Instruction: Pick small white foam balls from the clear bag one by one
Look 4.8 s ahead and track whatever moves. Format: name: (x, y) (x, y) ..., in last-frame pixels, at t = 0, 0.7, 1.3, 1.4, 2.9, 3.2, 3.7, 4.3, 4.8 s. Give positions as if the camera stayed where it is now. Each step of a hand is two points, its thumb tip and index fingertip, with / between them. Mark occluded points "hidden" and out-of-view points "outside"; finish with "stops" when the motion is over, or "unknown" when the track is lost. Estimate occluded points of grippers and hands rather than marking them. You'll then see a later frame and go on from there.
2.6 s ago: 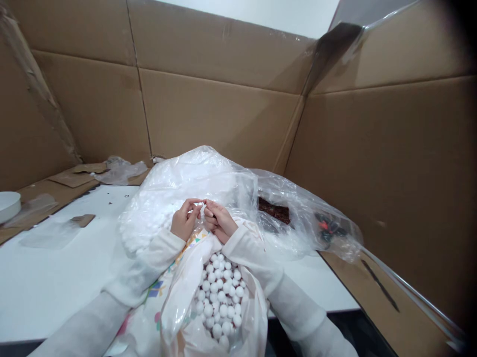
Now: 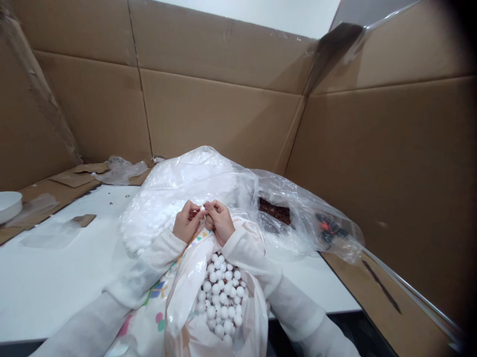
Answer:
small white foam ball: hidden hidden hidden hidden hidden (195, 205) (208, 201) stops
left hand: (205, 211)/(198, 213) (205, 211)/(199, 213) (205, 210)/(198, 213) (205, 210)/(198, 212) (191, 181)/(199, 187) (194, 209)/(195, 208) (210, 202)/(209, 200) stops
right hand: (207, 202)/(211, 210) (207, 203)/(212, 211) (205, 202)/(211, 211) (208, 200)/(209, 209) (196, 207)/(197, 214) (206, 201)/(207, 209) (215, 196)/(213, 205) (214, 197)/(212, 206) (214, 196)/(210, 214)

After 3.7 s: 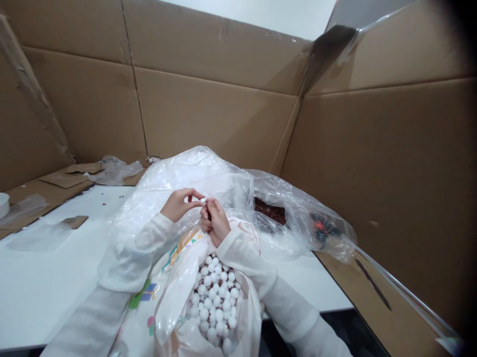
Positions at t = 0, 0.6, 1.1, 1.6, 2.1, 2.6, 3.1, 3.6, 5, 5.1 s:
left hand: (205, 203)/(204, 200) (207, 205)/(202, 206) (207, 204)/(204, 204) (208, 203)/(205, 203) (203, 226)/(202, 231) (209, 218)/(205, 223) (196, 200)/(194, 213) (187, 208)/(190, 206) (198, 205)/(195, 204) (198, 206)/(195, 205)
right hand: (209, 197)/(208, 206) (209, 197)/(207, 206) (209, 197)/(205, 215) (209, 197)/(203, 214) (216, 197)/(209, 201) (222, 193)/(217, 199) (197, 206)/(197, 210) (201, 202)/(208, 207) (203, 199)/(204, 211) (202, 200)/(205, 213)

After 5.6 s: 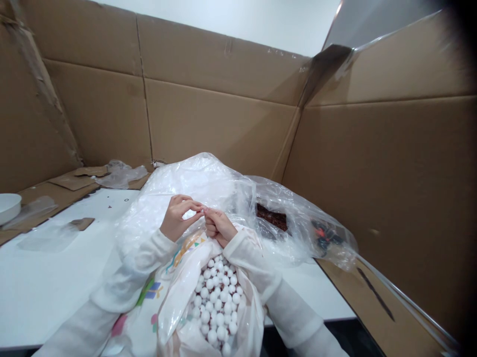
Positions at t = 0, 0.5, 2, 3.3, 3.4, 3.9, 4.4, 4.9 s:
right hand: (204, 208)/(205, 215) (213, 212)/(211, 206) (210, 212)/(211, 208) (214, 205)/(217, 216) (212, 207)/(215, 214) (210, 203)/(212, 220) stops

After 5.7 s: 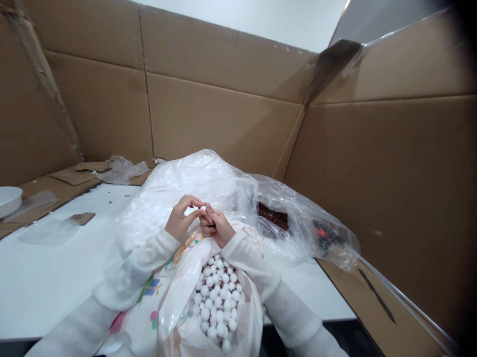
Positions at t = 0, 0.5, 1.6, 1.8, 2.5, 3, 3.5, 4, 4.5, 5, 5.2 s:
left hand: (206, 209)/(204, 209) (207, 209)/(208, 209) (185, 209)/(187, 206) (187, 209)/(187, 208) (203, 206)/(205, 203) (204, 207)/(204, 204) (203, 207)/(204, 204) (202, 208)/(203, 205) (203, 209)/(204, 207) (201, 205)/(203, 201) (200, 205)/(201, 201)
right hand: (208, 202)/(212, 221) (212, 203)/(214, 216) (213, 205)/(209, 198) (212, 205)/(213, 206) (211, 205)/(211, 203) stops

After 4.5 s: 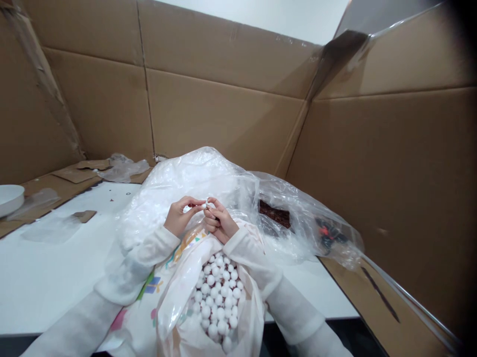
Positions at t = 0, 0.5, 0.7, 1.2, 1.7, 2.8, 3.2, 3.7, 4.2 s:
small white foam ball: hidden hidden hidden hidden hidden hidden hidden (192, 201) (204, 204)
left hand: (203, 207)/(204, 205) (201, 203)/(204, 199) (201, 203)/(201, 199) (198, 202)/(198, 198) (201, 207)/(202, 201) (189, 208)/(189, 204) (188, 210)/(191, 204) (191, 205)/(195, 200) (203, 207)/(203, 204)

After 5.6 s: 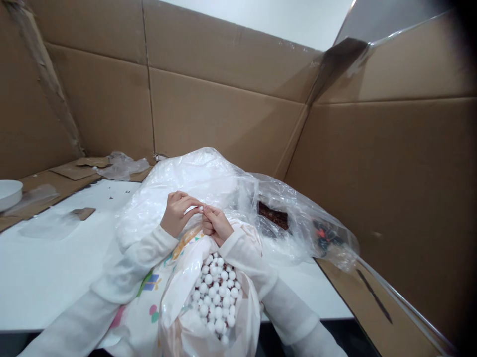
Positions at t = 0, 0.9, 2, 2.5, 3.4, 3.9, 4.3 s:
left hand: (202, 207)/(203, 206) (203, 206)/(201, 205) (216, 229)/(216, 228) (185, 206)/(185, 203) (201, 211)/(207, 211) stops
right hand: (203, 205)/(203, 213) (210, 211)/(208, 201) stops

